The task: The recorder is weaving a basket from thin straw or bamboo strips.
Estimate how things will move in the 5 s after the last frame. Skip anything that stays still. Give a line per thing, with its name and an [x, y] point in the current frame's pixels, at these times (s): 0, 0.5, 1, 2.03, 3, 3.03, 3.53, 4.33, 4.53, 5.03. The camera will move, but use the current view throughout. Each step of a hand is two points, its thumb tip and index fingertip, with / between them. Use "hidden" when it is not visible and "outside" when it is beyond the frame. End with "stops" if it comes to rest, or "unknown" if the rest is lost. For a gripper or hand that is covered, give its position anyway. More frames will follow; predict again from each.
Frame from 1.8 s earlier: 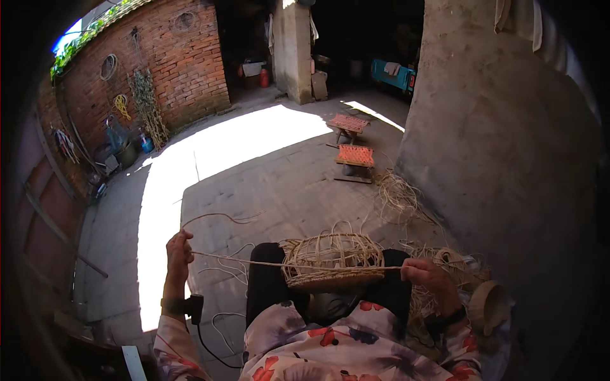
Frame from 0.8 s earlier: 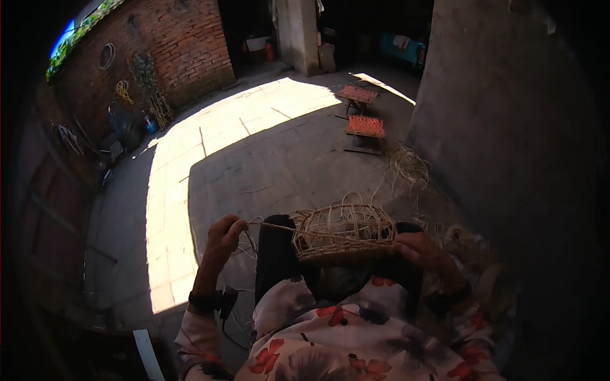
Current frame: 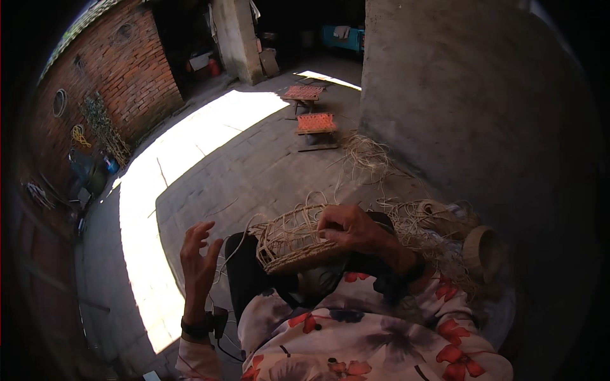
long straw weaving strand: [240, 242] [238, 235] [290, 254] [253, 270] [222, 257] [222, 257] [242, 273] [226, 247] [233, 241] [248, 237]
left hand: [219, 243]/[210, 224] [174, 242]/[178, 258] [272, 259]/[275, 240] [318, 243]/[320, 244] [271, 252]/[271, 252] [270, 252]/[270, 252] [273, 252]/[275, 255] [266, 250]/[266, 249] [273, 252]/[276, 247] [280, 248]/[278, 232]
right hand: [322, 235]/[324, 229] [372, 211]/[369, 220] [314, 259]/[316, 254] [358, 240]/[363, 238] [296, 242]/[294, 238] [293, 242]/[291, 239] [270, 261]/[278, 247] [297, 237]/[297, 226] [300, 240]/[300, 230] [294, 248]/[294, 242]

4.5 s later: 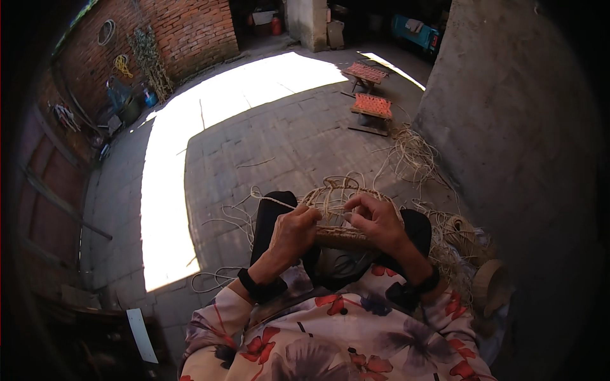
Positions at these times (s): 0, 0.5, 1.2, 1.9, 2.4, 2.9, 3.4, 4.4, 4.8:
partly woven straw basket: [337, 215] [349, 214] [341, 213] [344, 214] [374, 214] [353, 213] [354, 208] [365, 209] [357, 207]
long straw weaving strand: [274, 200] [290, 199] [311, 207] [280, 215] [387, 221] [350, 214] [290, 211] [367, 219] [361, 219]
left hand: [312, 222]/[318, 217] [320, 220]/[323, 202] [303, 205]/[306, 198] [257, 216]/[257, 206] [359, 212]/[364, 207] [318, 224]/[320, 220] [335, 224]/[345, 209] [347, 222]/[349, 216] [334, 222]/[339, 218]
right hand: [347, 218]/[349, 207] [334, 224]/[336, 218] [370, 224]/[372, 221] [381, 225]/[384, 224] [420, 229]/[418, 227] [390, 221]/[383, 211] [357, 224]/[356, 215] [394, 224]/[392, 217] [389, 225]/[385, 221]

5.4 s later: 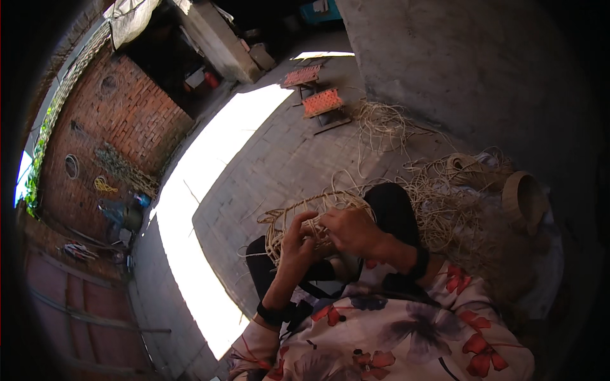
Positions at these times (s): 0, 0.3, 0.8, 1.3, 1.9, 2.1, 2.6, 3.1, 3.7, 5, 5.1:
long straw weaving strand: [315, 227] [310, 230] [341, 226] [342, 230] [340, 230] [340, 230] [307, 231] [337, 225] [341, 221] [328, 230] [327, 229]
left hand: [311, 240]/[314, 215] [300, 234]/[302, 212] [334, 232]/[332, 225] [335, 236]/[332, 231] [338, 236]/[333, 233] [335, 234]/[332, 231] [295, 223]/[298, 222] [338, 240]/[334, 237] [341, 239]/[338, 234] [322, 233]/[323, 231] [320, 233]/[322, 232]
right hand: [330, 233]/[324, 225] [326, 235]/[322, 230] [350, 221]/[353, 221] [345, 224]/[355, 234] [343, 236]/[345, 230] [342, 235]/[342, 228] [324, 241]/[321, 228] [338, 217]/[336, 217] [339, 211]/[342, 215] [332, 233]/[330, 222] [333, 233]/[330, 223]

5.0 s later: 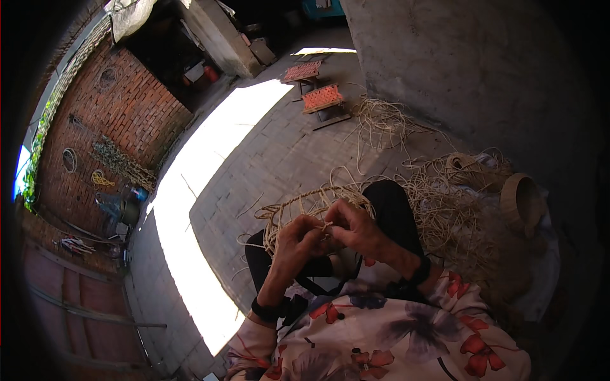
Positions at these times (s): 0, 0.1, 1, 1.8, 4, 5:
left hand: [319, 230]/[321, 228] [317, 230]/[319, 229] [313, 228]/[312, 225] [310, 236]/[307, 232] [321, 232]/[318, 229] [323, 232]/[319, 231]
right hand: [330, 230]/[328, 219] [331, 230]/[328, 221] [317, 211]/[325, 217] [327, 235]/[330, 227] [331, 230]/[327, 225] [330, 229]/[334, 225]

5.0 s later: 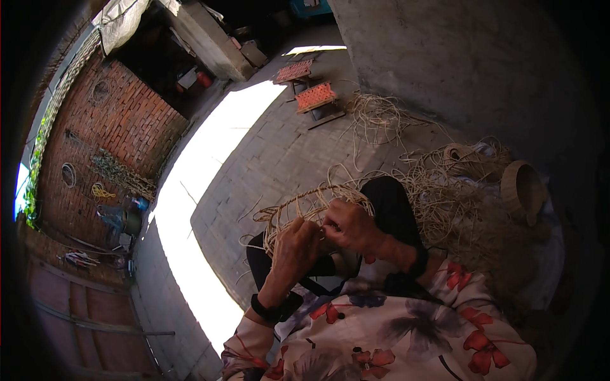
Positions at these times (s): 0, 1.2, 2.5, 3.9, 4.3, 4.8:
partly woven straw basket: [315, 214] [312, 216] [311, 223] [308, 223] [309, 224] [302, 226]
left hand: [319, 233]/[315, 233] [315, 234]/[313, 229] [297, 228]/[292, 225] [281, 254]/[279, 251] stops
right hand: [326, 230]/[330, 226] [327, 223]/[326, 216] [340, 234]/[343, 226] [360, 222]/[348, 215] [339, 233]/[335, 226] [338, 231]/[327, 225]

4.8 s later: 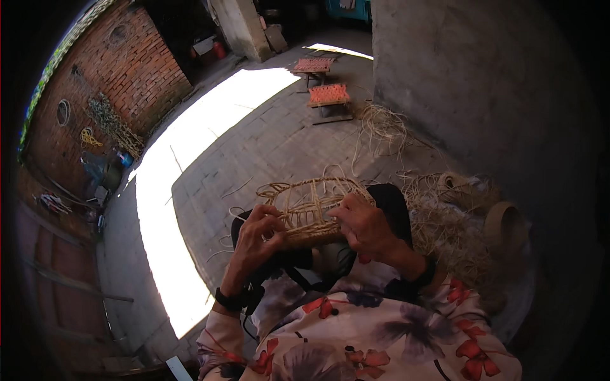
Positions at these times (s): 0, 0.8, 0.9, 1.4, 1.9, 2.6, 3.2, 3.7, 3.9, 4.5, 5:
left hand: [283, 237]/[279, 233] [298, 208]/[300, 205] [305, 198]/[309, 199] [312, 205]/[309, 203] [310, 215]/[304, 212] [298, 230]/[294, 229] [286, 222]/[283, 223] [268, 205]/[274, 207] [284, 203]/[287, 204] [279, 219]/[280, 211] [268, 238]/[265, 240]
right hand: [345, 223]/[337, 215] [322, 232]/[321, 227] [328, 226]/[328, 222] [341, 220]/[339, 215] [341, 221]/[337, 215] [343, 216]/[335, 208] [349, 222]/[340, 212] [322, 206]/[320, 184] [333, 192]/[334, 180] [338, 239]/[341, 213] [361, 215]/[360, 210]

